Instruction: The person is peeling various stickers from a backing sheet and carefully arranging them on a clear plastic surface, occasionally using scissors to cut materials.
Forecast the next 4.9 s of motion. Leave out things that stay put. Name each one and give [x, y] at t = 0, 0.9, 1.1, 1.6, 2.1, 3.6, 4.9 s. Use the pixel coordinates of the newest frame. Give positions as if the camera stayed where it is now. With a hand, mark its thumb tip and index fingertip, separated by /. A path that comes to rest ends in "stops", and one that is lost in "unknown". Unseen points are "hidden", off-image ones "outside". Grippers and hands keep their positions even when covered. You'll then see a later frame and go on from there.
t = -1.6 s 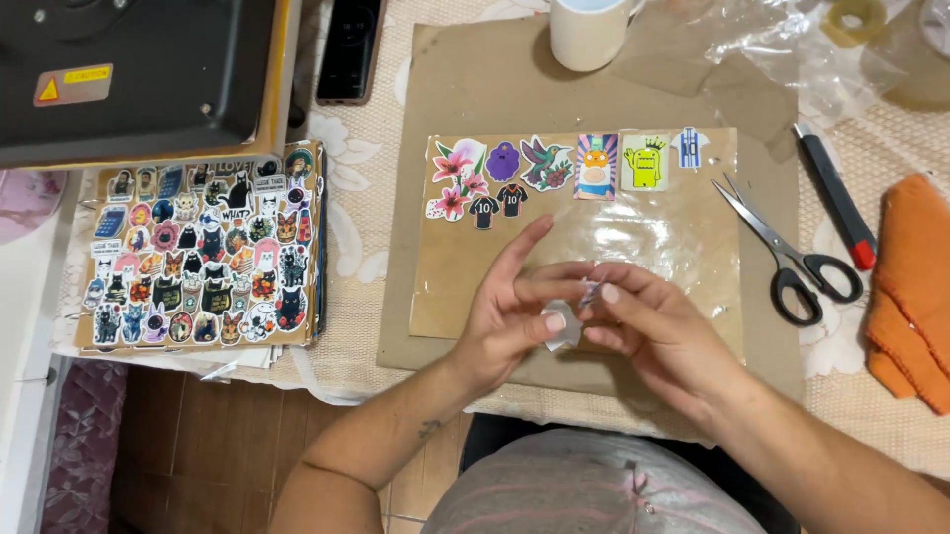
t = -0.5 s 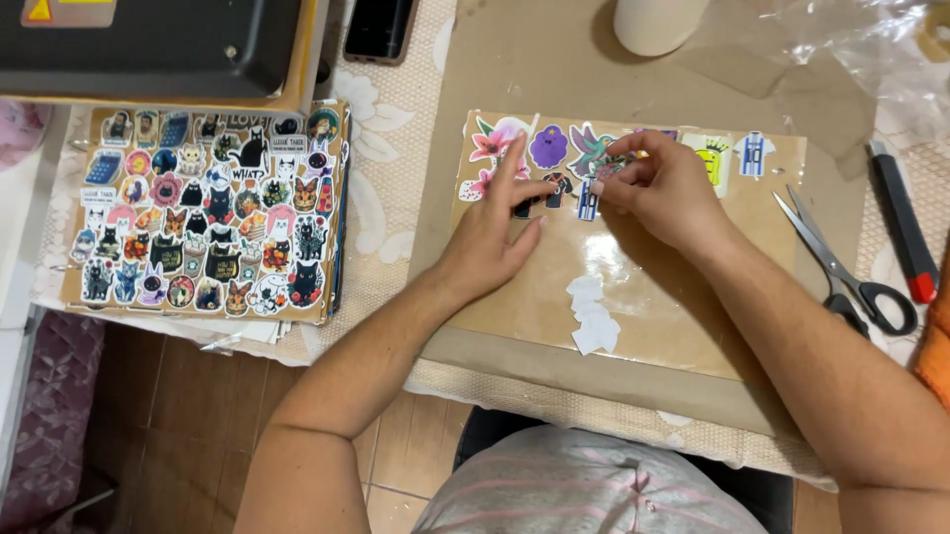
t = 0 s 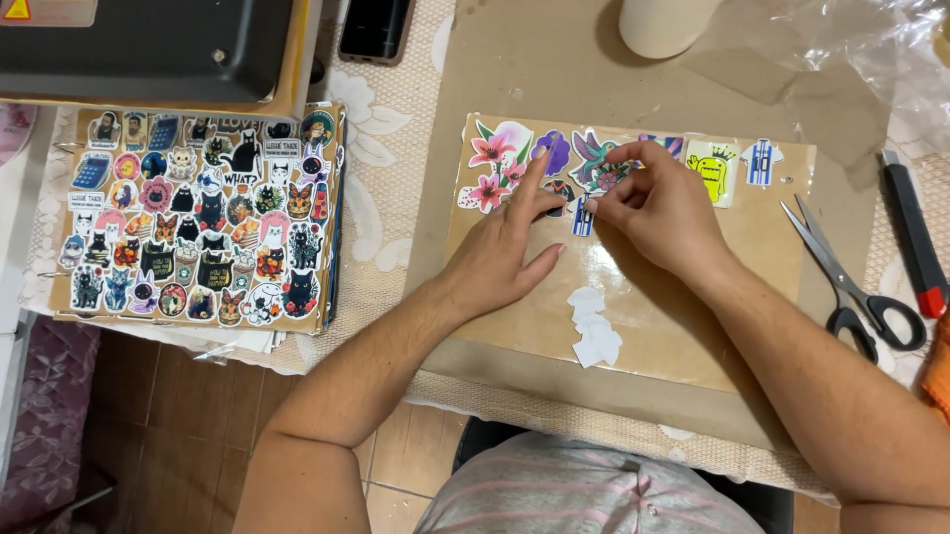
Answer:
black-handled scissors: [843, 282] [843, 282] [840, 289] [899, 318] [799, 384] [759, 346] [863, 295]
left hand: [558, 248]/[543, 155] [505, 205]/[521, 174] [520, 216]/[544, 187] [716, 287]/[728, 273] [780, 331]/[797, 311] [754, 302]/[791, 283] [523, 279]/[512, 238]
right hand: [599, 208]/[609, 163] [799, 224]/[808, 195] [871, 350]/[867, 295] [874, 374]/[892, 325] [729, 411]/[762, 381] [753, 332]/[776, 316] [599, 311]/[604, 301]

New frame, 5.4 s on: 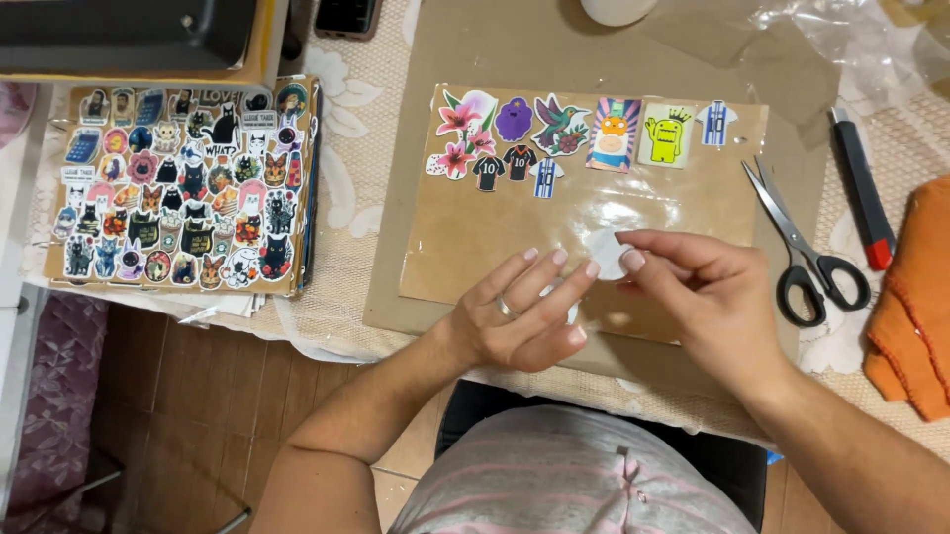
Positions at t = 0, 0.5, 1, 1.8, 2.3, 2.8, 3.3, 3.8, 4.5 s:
black jersey sticker: [607, 254] [612, 281] [609, 279] [596, 286] [585, 204] [579, 186] [578, 186] [587, 185] [587, 185]
left hand: [569, 320]/[591, 340] [582, 363]/[590, 360] [589, 327]/[592, 332] [568, 283]/[544, 268] [544, 238]/[492, 158] [578, 256]/[541, 169] [587, 262]/[553, 173] [588, 274]/[608, 222] [634, 260]/[632, 238]
right hand: [628, 260]/[624, 236] [630, 284]/[622, 265] [627, 287]/[626, 244] [619, 290]/[619, 257] [605, 200]/[603, 168] [596, 176]/[596, 129] [588, 179]/[600, 134] [632, 245]/[634, 219] [655, 259]/[659, 251]

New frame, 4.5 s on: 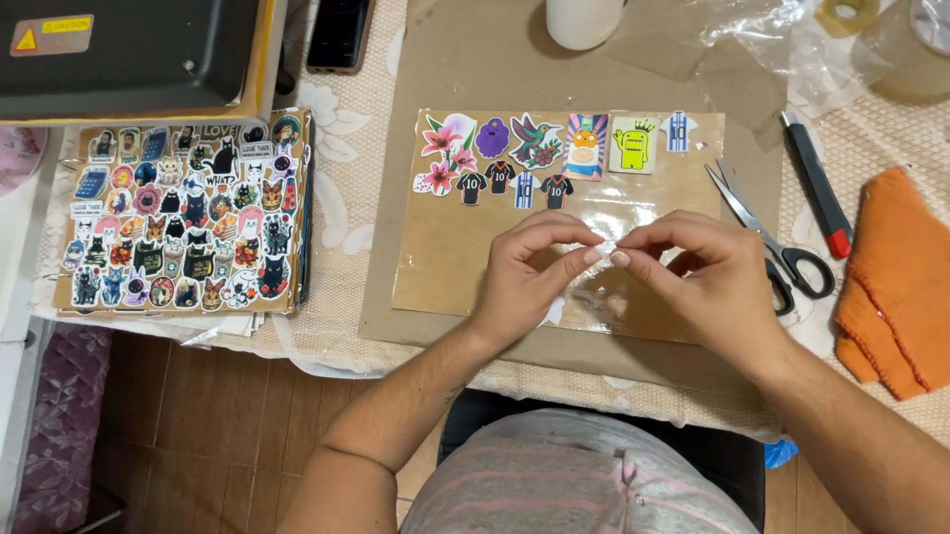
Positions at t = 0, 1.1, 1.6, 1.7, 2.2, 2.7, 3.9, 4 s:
black-handled scissors: [766, 240] [682, 326] [678, 313] [681, 309] [674, 279] [738, 252] [776, 204] [776, 204]
blue striped jersey sticker: hidden hidden hidden hidden hidden hidden [567, 257] [602, 235]
left hand: [600, 253]/[598, 234] [627, 261]/[638, 242] [634, 260]/[646, 245] [629, 257]/[648, 243] [634, 265]/[633, 237] [550, 253]/[550, 212] [543, 272]/[501, 183] [577, 248]/[536, 150]
right hand: [620, 252]/[623, 244] [635, 363]/[648, 319] [629, 342]/[646, 327] [630, 337]/[648, 328] [657, 296]/[676, 299] [748, 292]/[759, 231] [589, 287]/[587, 252] [607, 265]/[614, 241]

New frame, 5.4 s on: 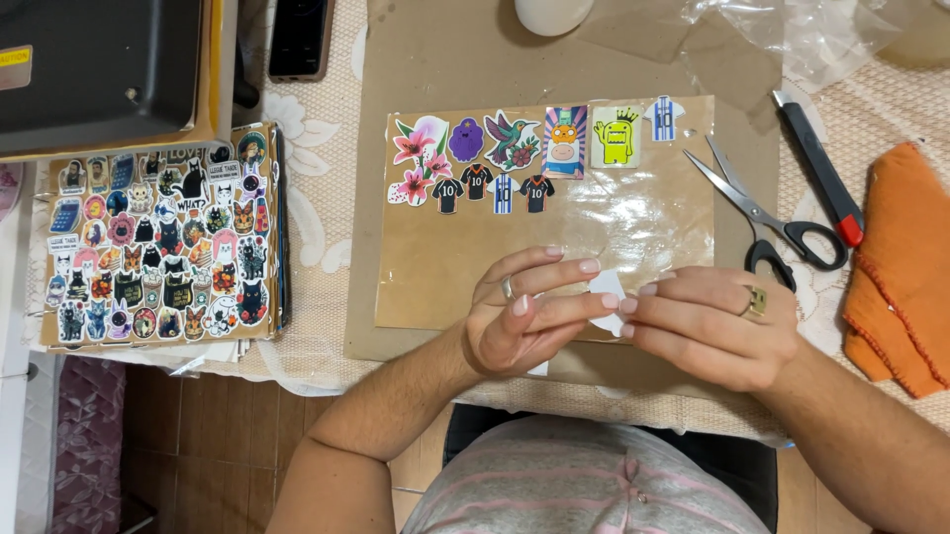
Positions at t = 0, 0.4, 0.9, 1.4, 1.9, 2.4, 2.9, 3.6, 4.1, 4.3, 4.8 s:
blue striped jersey sticker: [607, 301] [606, 300] [609, 209] [678, 139] [723, 131] [679, 156] [657, 163] [648, 167] stops
left hand: [606, 309]/[526, 299] [598, 307]/[498, 296] [520, 215]/[426, 151] [565, 228]/[507, 136] [590, 272]/[540, 149] [590, 270]/[544, 154] [589, 270]/[547, 157] [564, 235]/[565, 163] [558, 257]/[585, 183] [564, 252]/[562, 167] [525, 321]/[534, 284]
right hand: [640, 329]/[627, 325] [633, 332]/[627, 328] [627, 200]/[631, 167] [701, 132]/[704, 105] [745, 125]/[747, 99] [696, 145]/[706, 117] [666, 152]/[683, 122] [651, 142]/[659, 147] [613, 200]/[597, 192] [607, 196]/[601, 188] [614, 170]/[611, 164]

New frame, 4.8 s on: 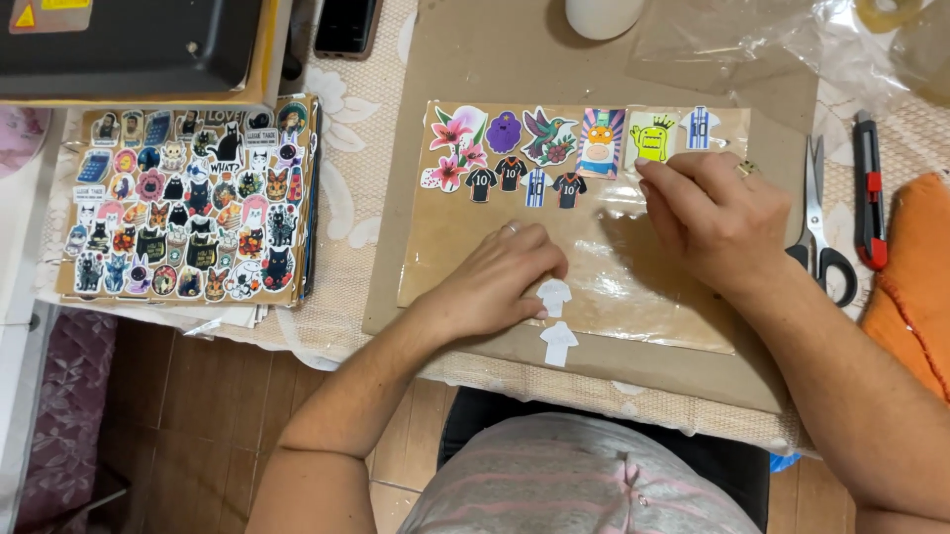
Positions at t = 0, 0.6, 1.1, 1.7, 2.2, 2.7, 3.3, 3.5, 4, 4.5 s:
black jersey sticker: [554, 297] [560, 217] [596, 221] [591, 251] [587, 263] [593, 265] [598, 276] [597, 278] [730, 155] [720, 177]
left hand: [542, 312]/[555, 276] [567, 234]/[566, 206] [598, 251]/[595, 194] [582, 278]/[563, 232] [595, 284]/[583, 256] [567, 279]/[576, 276] [568, 295]/[577, 290] [566, 301]/[580, 292] [619, 259]/[624, 235] [669, 249]/[682, 191]
right hand: [648, 171]/[646, 164] [605, 227]/[622, 175] [612, 218]/[630, 168] [621, 266]/[611, 276] [618, 266]/[613, 275] [621, 267]/[611, 266] [628, 284]/[640, 288] [632, 292]/[631, 296] [752, 151]/[764, 137] [733, 172]/[749, 159]

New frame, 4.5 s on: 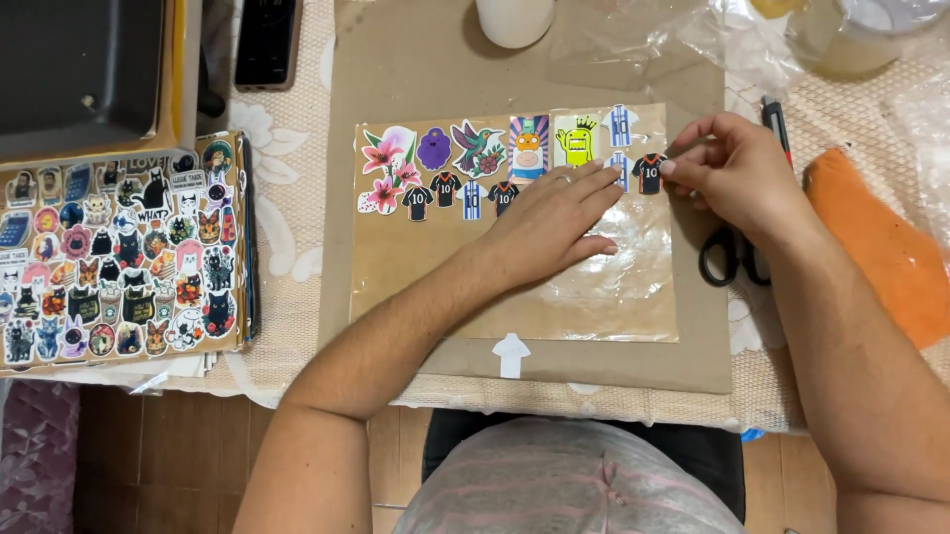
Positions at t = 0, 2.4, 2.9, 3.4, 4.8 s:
left hand: [614, 248]/[619, 190] [118, 381]/[61, 374] [546, 44]/outside [542, 22]/outside [741, 33]/[737, 8]

